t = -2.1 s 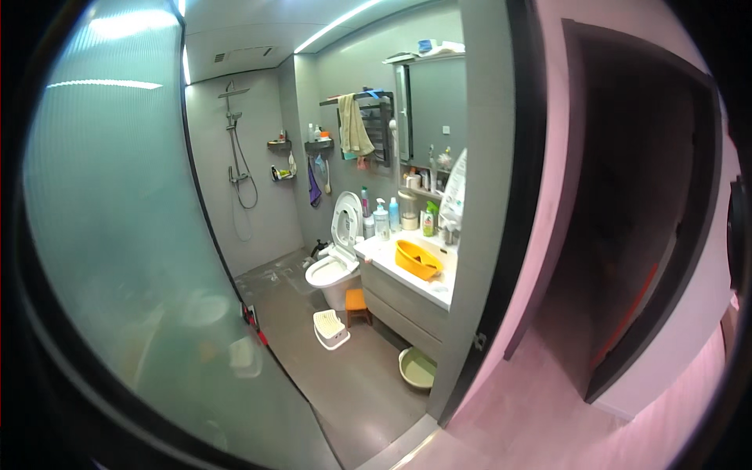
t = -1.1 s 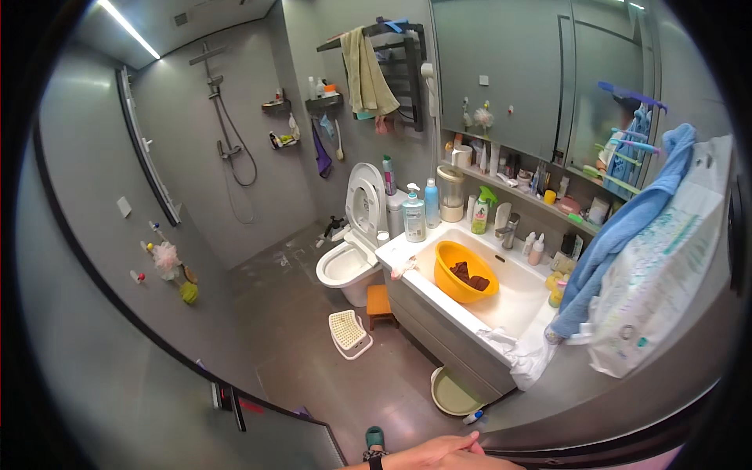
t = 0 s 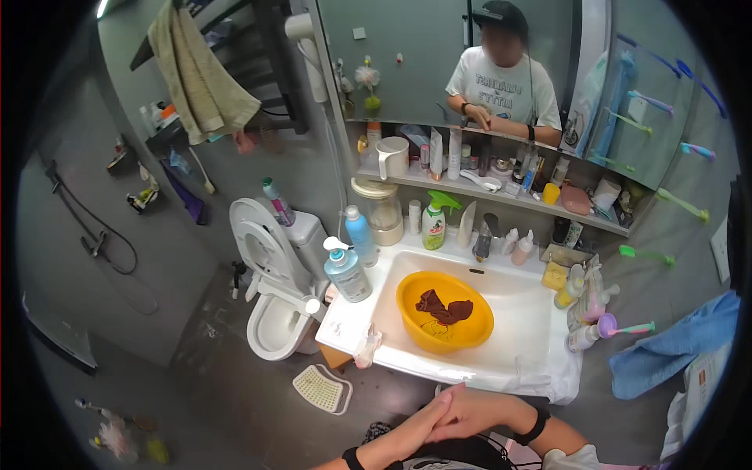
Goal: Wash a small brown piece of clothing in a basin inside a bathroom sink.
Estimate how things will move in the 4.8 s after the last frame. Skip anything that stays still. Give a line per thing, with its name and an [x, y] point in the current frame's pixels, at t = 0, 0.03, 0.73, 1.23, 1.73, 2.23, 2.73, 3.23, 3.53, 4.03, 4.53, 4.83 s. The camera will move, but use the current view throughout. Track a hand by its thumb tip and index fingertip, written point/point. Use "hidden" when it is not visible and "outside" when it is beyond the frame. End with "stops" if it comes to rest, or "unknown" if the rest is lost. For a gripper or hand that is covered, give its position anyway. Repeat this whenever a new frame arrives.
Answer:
left hand: [446, 395]/[463, 394] [444, 387]/[459, 383] [398, 318]/[402, 321] [458, 319]/[462, 318] [515, 447]/[511, 450] [516, 445]/[513, 445] [530, 425]/[522, 429] [484, 435]/[487, 431] [488, 415]/[487, 409] [535, 400]/[546, 399] [550, 425]/[544, 429] [572, 371]/[566, 380]
right hand: [434, 440]/[433, 435] [435, 426]/[430, 419] [467, 328]/[466, 333] [508, 280]/[502, 284] [560, 276]/[552, 279] [609, 331]/[603, 331] [546, 410]/[546, 409] [553, 446]/[549, 450] [593, 441]/[589, 443] [639, 400]/[640, 397] [620, 367]/[624, 372] [599, 358]/[596, 352]

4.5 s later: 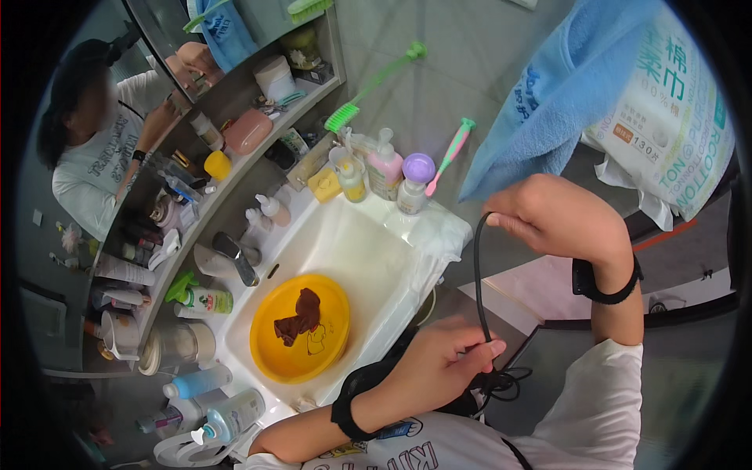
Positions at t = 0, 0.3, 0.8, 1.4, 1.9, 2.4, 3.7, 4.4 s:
left hand: [496, 354]/[495, 355] [449, 324]/[455, 329] [413, 327]/[418, 345] [280, 368]/[282, 364] [305, 367]/[308, 362] [311, 365]/[311, 359] [294, 369]/[274, 375] [292, 353]/[287, 350]
right hand: [497, 224]/[506, 217] [459, 241]/[446, 235] [306, 155]/[296, 167] [278, 238]/[279, 246] [243, 245]/[245, 253] [239, 230]/[237, 230] [325, 309]/[321, 301] [312, 300]/[314, 295]

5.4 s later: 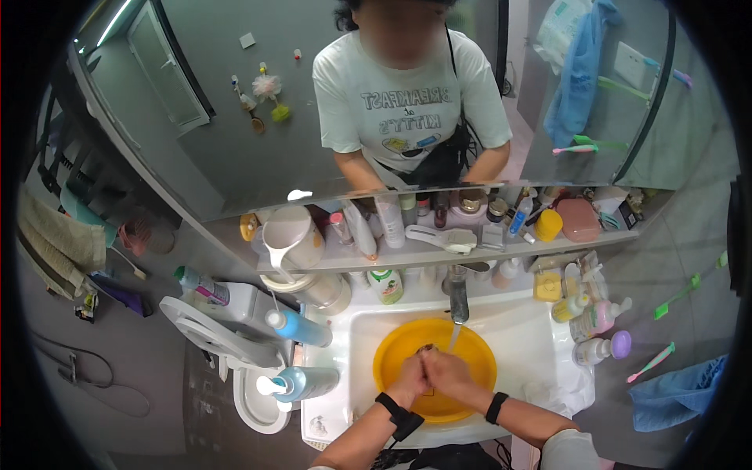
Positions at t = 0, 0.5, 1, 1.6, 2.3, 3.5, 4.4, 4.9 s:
small brown cloth: [425, 351] [427, 356] [443, 364] [420, 360] [411, 364] [414, 350] [430, 362] [440, 369]
left hand: [426, 353]/[434, 350] [411, 353]/[421, 357] [437, 358]/[444, 355] [409, 360]/[418, 361] [424, 366]/[431, 361] [412, 341]/[424, 342] [448, 355]/[449, 342] [441, 373]/[438, 357]
right hand: [429, 350]/[428, 352] [431, 361]/[430, 365] [436, 337]/[438, 346] [423, 366]/[420, 367] [412, 363]/[410, 365] [421, 357]/[418, 360] [485, 297]/[500, 276] [474, 300]/[474, 284]

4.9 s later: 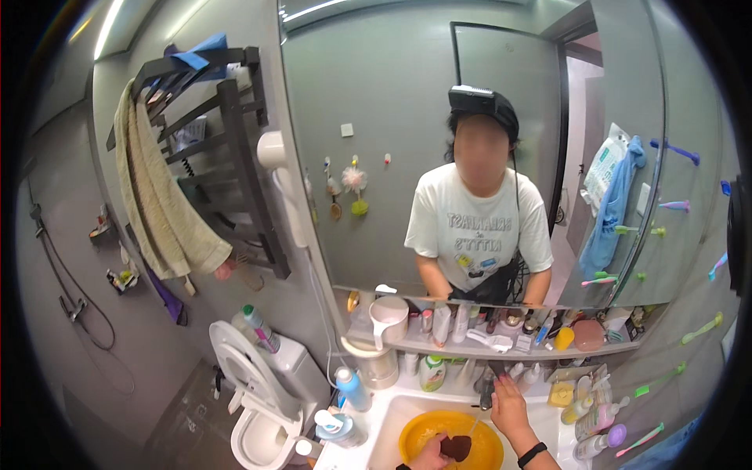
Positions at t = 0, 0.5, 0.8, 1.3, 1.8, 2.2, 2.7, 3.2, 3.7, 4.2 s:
small brown cloth: [456, 448] [473, 442] [467, 449] [456, 446] [467, 450] [464, 450] [455, 455] [453, 448] [443, 448] [458, 456]
left hand: [455, 453]/[455, 441] [461, 439]/[473, 434] [468, 443]/[474, 447] [466, 450]/[465, 449] [475, 450]/[478, 454] [475, 460]/[475, 465] [471, 458]/[468, 460] [461, 461]/[460, 465] [450, 460]/[450, 451] [450, 452]/[449, 452]
right hand: [496, 395]/[499, 383] [488, 425]/[474, 426] [472, 425]/[465, 426] [458, 419]/[450, 425] [458, 429]/[450, 427] [455, 433]/[451, 428] [455, 432]/[453, 429] [456, 427]/[458, 426] [458, 444]/[473, 434] [468, 450]/[474, 439]

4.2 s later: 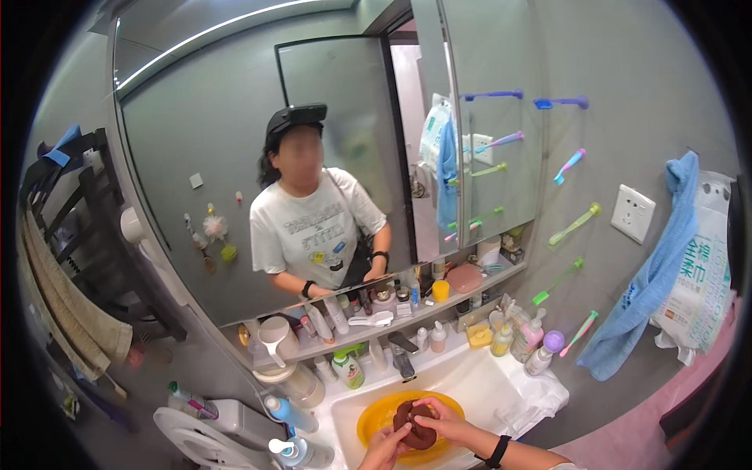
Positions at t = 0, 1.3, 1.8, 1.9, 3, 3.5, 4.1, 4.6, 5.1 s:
small brown cloth: [415, 424] [429, 406] [439, 386] [438, 386] [425, 404] [475, 373] [602, 400] [621, 415] [608, 420]
small crumpled white wipe: hidden hidden outside outside outside [388, 464] [525, 434] [560, 404] [541, 395]
left hand: [404, 424]/[405, 425] [425, 417]/[422, 408] outside outside outside outside [536, 423]/[533, 422] [567, 396]/[564, 396] [542, 390]/[540, 387]
right hand: [419, 415]/[419, 404] [433, 387]/[415, 392] [458, 369]/[439, 366] [458, 370]/[438, 367] [438, 382]/[420, 382] [499, 347]/[490, 351] [644, 369]/[632, 378] [640, 402]/[645, 407] [637, 402]/[631, 407]

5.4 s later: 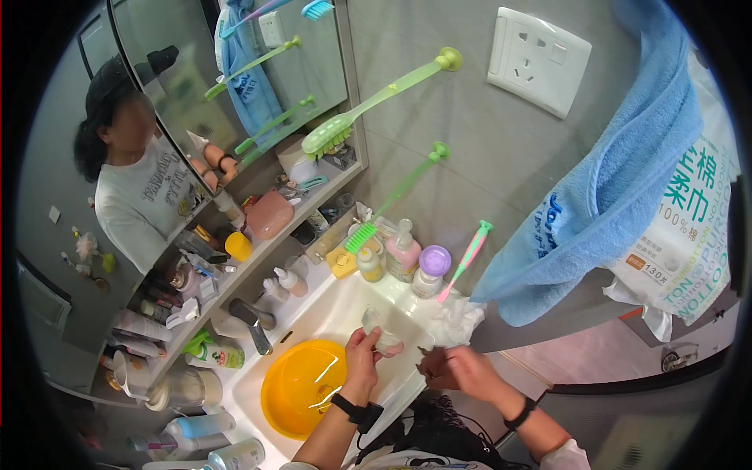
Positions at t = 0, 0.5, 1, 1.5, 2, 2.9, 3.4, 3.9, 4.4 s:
small brown cloth: [435, 365] [418, 367] [418, 367] [418, 367] [418, 367] [418, 367] hidden hidden hidden
small crumpled white wipe: [382, 335] [390, 341] [465, 320] [392, 334] [304, 415] outside outside hidden hidden
large white wipe: [456, 320] [469, 309] [491, 316] [423, 342] [334, 401] outside hidden hidden hidden
left hand: [377, 330]/[378, 327] [386, 330]/[385, 332] [449, 315]/[443, 312] [400, 335]/[397, 326] [297, 412]/[292, 397] outside unknown
right hand: [449, 364]/[448, 360] [460, 333]/[453, 322] [498, 311]/[500, 298] [429, 331]/[424, 323] [374, 373]/[375, 368] outside outside outside [205, 435]/[200, 420]

